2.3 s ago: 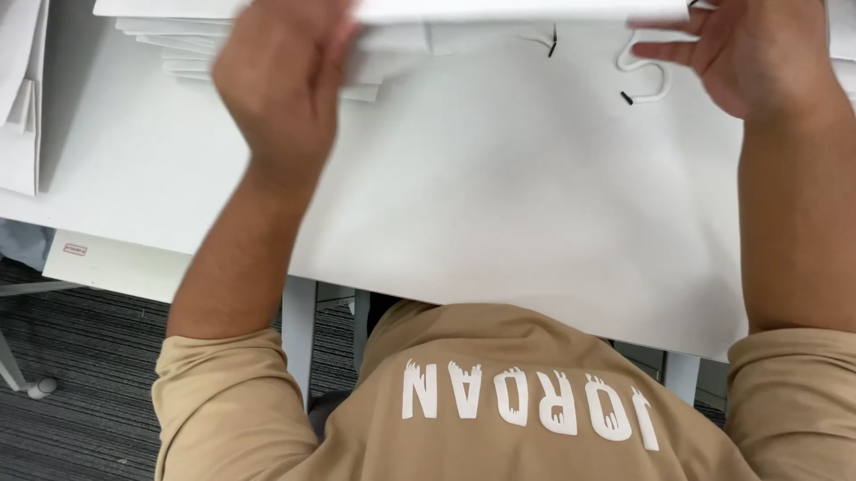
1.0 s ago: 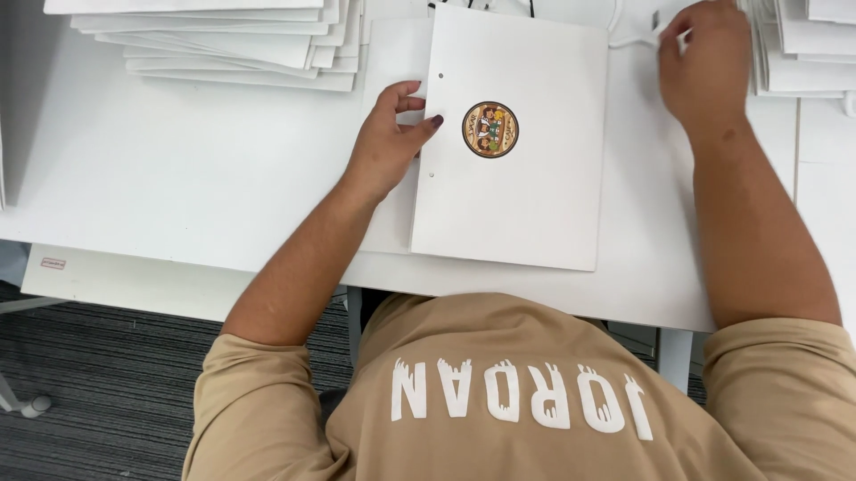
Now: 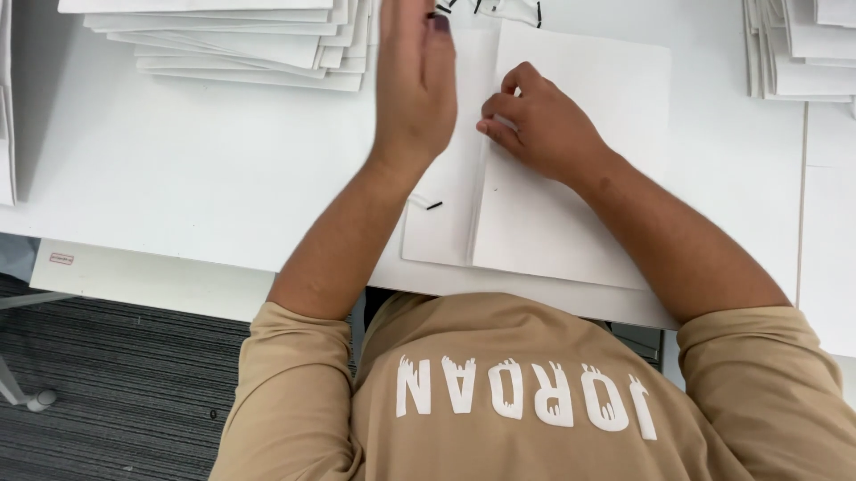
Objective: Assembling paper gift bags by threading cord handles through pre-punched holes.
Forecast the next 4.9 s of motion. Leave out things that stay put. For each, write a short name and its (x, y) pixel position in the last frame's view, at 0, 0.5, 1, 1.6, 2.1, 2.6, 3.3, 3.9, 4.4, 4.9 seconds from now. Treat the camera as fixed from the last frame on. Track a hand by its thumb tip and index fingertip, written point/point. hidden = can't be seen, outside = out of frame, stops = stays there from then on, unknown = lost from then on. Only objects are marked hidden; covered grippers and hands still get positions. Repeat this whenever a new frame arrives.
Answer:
white paper gift bag with round logo: (538, 158) (534, 153) (530, 152) (535, 146) (540, 144) (549, 143) (541, 135) stops
white cord handle with black tips: (420, 198) (415, 145) (457, 148) (522, 79) (534, 60) (675, 71) (535, 109) (542, 112) (536, 99) (552, 130)
left hand: (430, 10)/(432, 13) (516, 80)/(511, 73) (489, 78)/(492, 81) (494, 76)/(497, 77) (503, 106)/(506, 71) (504, 107)/(505, 72) (500, 170)/(500, 157) (508, 169)/(505, 161) (492, 134)/(488, 138) (476, 111)/(485, 94)
right hand: (488, 126)/(485, 114) (541, 109)/(554, 71) (532, 116)/(542, 75) (528, 82)/(519, 73) (556, 54)/(555, 53) outside (531, 152)/(531, 146) (530, 158)/(535, 151) (533, 160)/(509, 152) (573, 130)/(557, 127)

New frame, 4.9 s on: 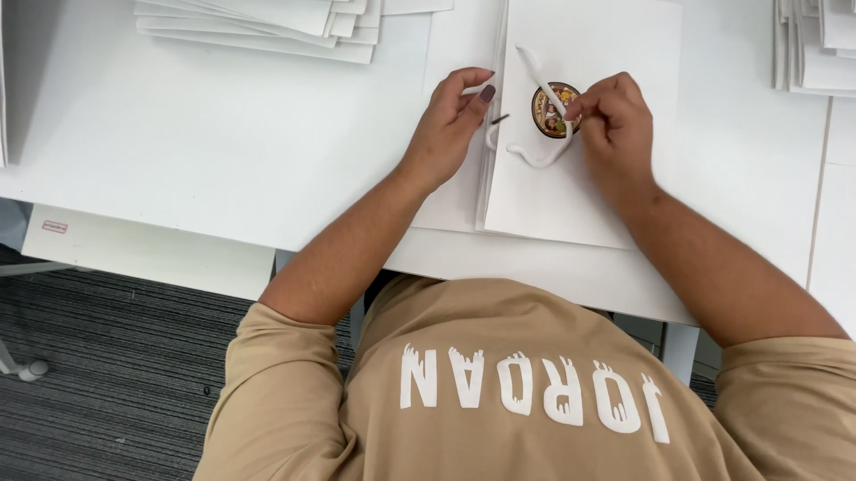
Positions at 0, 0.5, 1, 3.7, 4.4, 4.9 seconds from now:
white paper gift bag with round logo: (551, 118) (550, 118) (552, 118) (569, 134) stops
white cord handle with black tips: hidden hidden hidden (541, 89) (557, 110) (532, 106)
left hand: (487, 95)/(497, 77) (483, 92)/(484, 79) (495, 120)/(509, 83) outside/(603, 4) (632, 21)/(632, 22) outside/(614, 10)
right hand: (586, 118)/(570, 115) (585, 106)/(583, 105) (562, 116)/(570, 84) (613, 132)/(611, 127) stops

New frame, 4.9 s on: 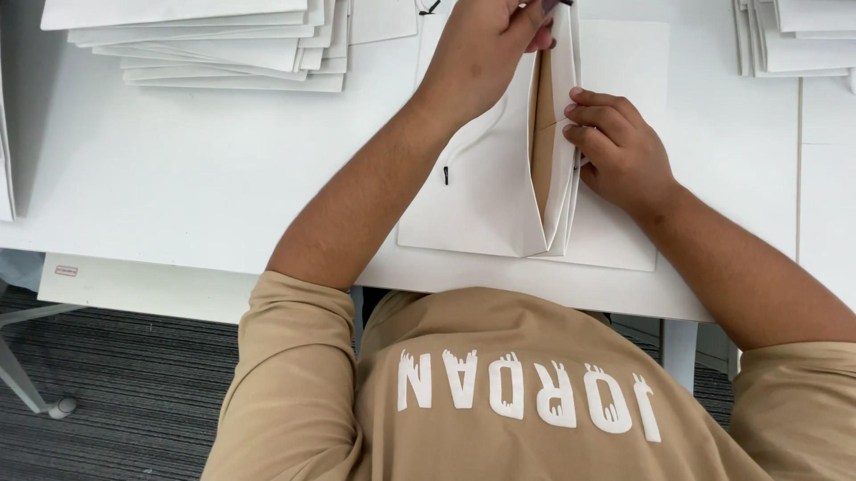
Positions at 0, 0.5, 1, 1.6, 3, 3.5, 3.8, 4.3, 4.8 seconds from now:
white cord handle with black tips: (492, 118) (464, 94) (467, 104) (462, 111) (518, 90) (507, 103) (501, 107) (499, 105) (492, 109)
left hand: outside/(557, 20) (547, 38)/(544, 43) (528, 38)/(526, 50) (535, 35)/(524, 40) (523, 63)/(522, 69) (465, 115)/(466, 112) (414, 207)/(418, 206) (503, 158)/(506, 150) (502, 166)/(505, 162)

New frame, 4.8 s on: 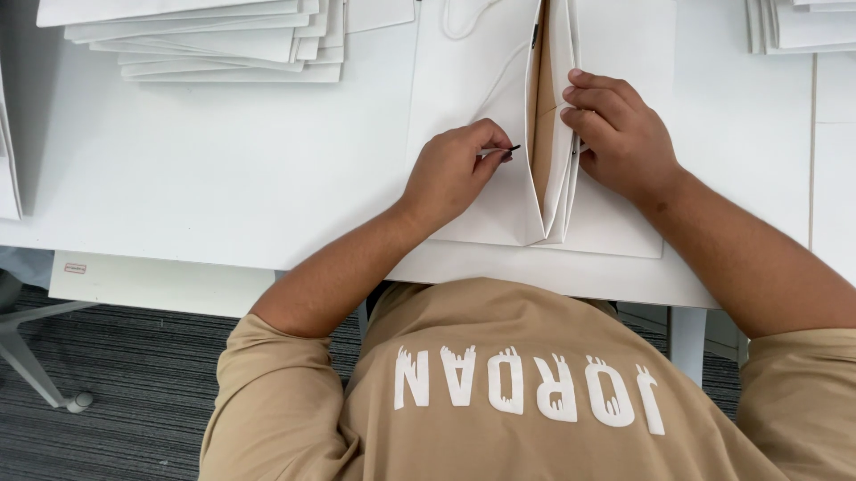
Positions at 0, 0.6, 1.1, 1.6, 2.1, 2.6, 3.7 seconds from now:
white paper gift bag with round logo: (539, 126) (538, 124) (537, 124) (537, 126) (539, 127) (537, 122) (570, 147)
white cord handle with black tips: (490, 94) (492, 92) (495, 94) (497, 84) (501, 109) (394, 93) (495, 109)
left hand: (501, 152)/(504, 148) (522, 157)/(535, 130) (550, 169)/(541, 155) (523, 155)/(522, 151) (505, 141)/(503, 97) (376, 76)/(386, 91) (426, 109)/(447, 75)
right hand: (572, 123)/(569, 117) (574, 124)/(568, 116) (577, 122)/(568, 117) (574, 124)/(565, 117) (571, 124)/(566, 116) (572, 124)/(567, 112) (693, 187)/(664, 92)

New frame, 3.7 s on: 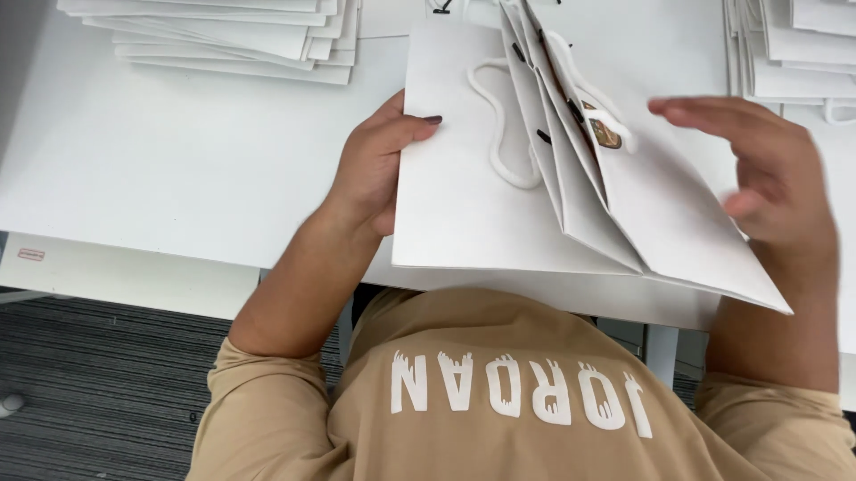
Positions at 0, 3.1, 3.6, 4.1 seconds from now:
left hand: (433, 124)/(453, 92) (534, 190)/(548, 118) outside outside

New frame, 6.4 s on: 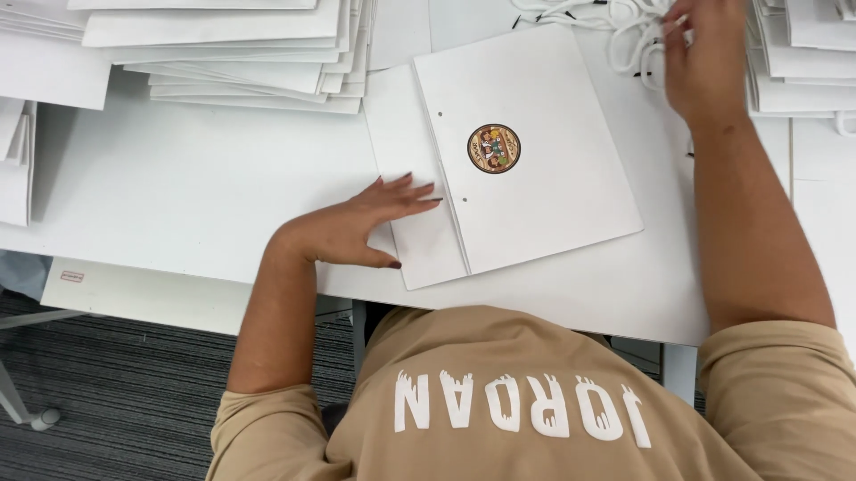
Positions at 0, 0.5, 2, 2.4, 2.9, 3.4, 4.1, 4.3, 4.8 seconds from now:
white paper gift bag with round logo: (508, 154) (527, 146) (487, 162) (485, 163) (498, 148) (518, 136) stops
white cord handle with black tips: (655, 47) (586, 99) (443, 218) (442, 215) (454, 210) (647, 28) (509, 116) (511, 118) (514, 122)
pile of white cords: (622, 20) (587, 49) stops
left hand: (404, 262)/(437, 192) (503, 153)/(482, 93) (467, 88)/(464, 89) (468, 92)/(466, 94) (490, 120)/(481, 75) (484, 138)/(461, 69) (504, 177)/(475, 109) (504, 178)/(498, 167) (503, 176)/(502, 170)
right hand: (670, 32)/(670, 36) (654, 30)/(647, 42) (506, 102)/(487, 95) (502, 101)/(484, 96) (512, 64)/(505, 61) outside (531, 148)/(528, 138) (529, 158)/(529, 148) (525, 171)/(519, 162)

